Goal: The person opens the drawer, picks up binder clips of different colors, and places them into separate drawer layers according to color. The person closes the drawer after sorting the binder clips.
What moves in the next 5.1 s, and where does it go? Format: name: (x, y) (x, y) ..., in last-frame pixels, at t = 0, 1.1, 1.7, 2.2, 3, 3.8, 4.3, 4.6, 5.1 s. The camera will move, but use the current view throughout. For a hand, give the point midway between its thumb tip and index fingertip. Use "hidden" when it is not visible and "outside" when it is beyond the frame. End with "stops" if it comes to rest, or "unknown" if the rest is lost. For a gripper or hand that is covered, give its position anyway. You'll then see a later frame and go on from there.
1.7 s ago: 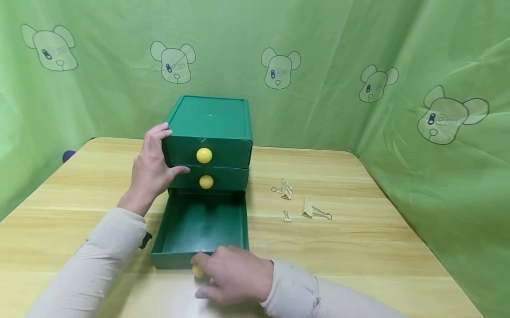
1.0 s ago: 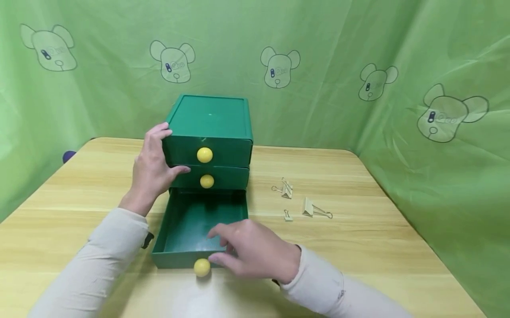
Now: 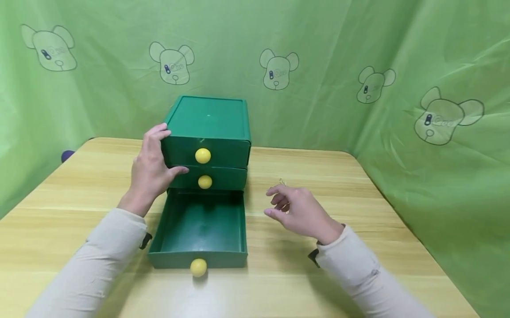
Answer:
large pale yellow binder clip: (307, 208) (307, 208) (304, 206) (305, 208) (303, 207) (293, 197) (291, 194) (288, 192) (285, 193)
right hand: (278, 204) (304, 198) (310, 205) (311, 206) (311, 202) (300, 194) (298, 191) (294, 189) (289, 189)

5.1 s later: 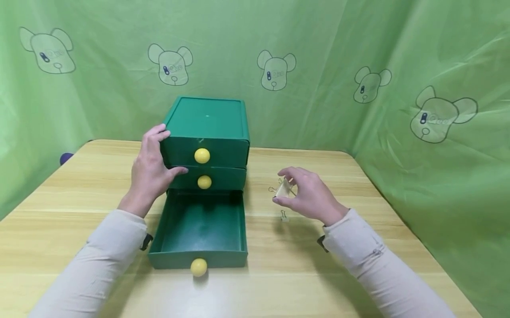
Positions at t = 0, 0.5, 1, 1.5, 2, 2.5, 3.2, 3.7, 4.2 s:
large pale yellow binder clip: (284, 190) (276, 192) (269, 192) (261, 194) (249, 195) (236, 197) (218, 206) (214, 212) (210, 235)
right hand: (288, 188) (281, 189) (273, 191) (265, 193) (254, 194) (240, 196) (223, 208) (221, 212) (233, 203)

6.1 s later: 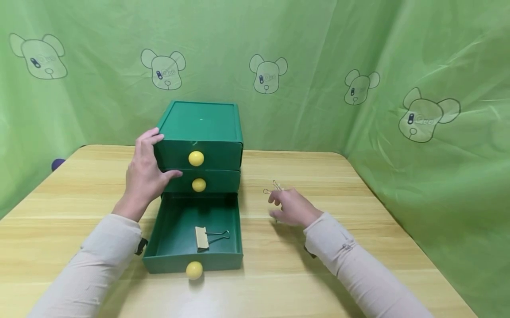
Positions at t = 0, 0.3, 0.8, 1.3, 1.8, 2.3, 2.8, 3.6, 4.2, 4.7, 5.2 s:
small pale yellow binder clip: (278, 221) (278, 221) (279, 216) (279, 208) (273, 201) (266, 198) (257, 197) (245, 198) (233, 200) (230, 228) (230, 228)
right hand: (282, 207) (284, 214) (287, 220) (285, 213) (280, 205) (273, 201) (265, 199) (252, 200) (240, 203) (241, 202) (260, 191)

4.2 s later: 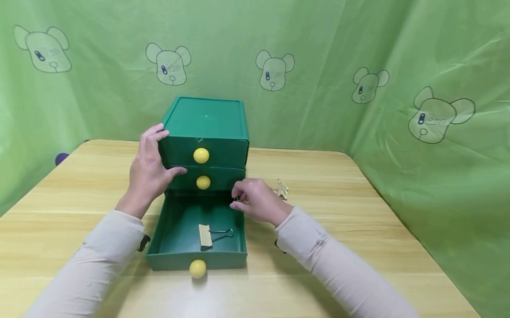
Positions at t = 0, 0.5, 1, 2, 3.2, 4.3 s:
small pale yellow binder clip: (237, 199) (234, 226) stops
medium pale yellow binder clip: (282, 191) (282, 191) (282, 190) (282, 188) (275, 193) (248, 200)
right hand: (245, 202) (246, 201) (265, 190) (290, 187) (282, 195) (257, 203)

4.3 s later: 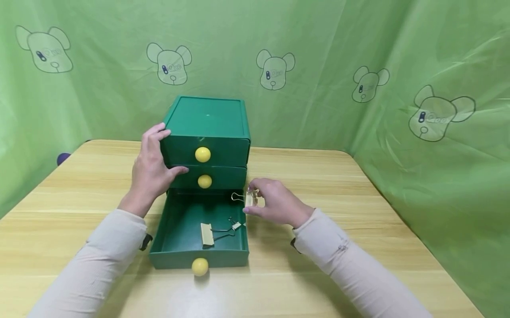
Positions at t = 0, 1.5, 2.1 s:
medium pale yellow binder clip: (249, 199) (217, 218) hidden
left hand: (190, 149) (170, 224) unknown
right hand: (259, 202) (253, 225) unknown

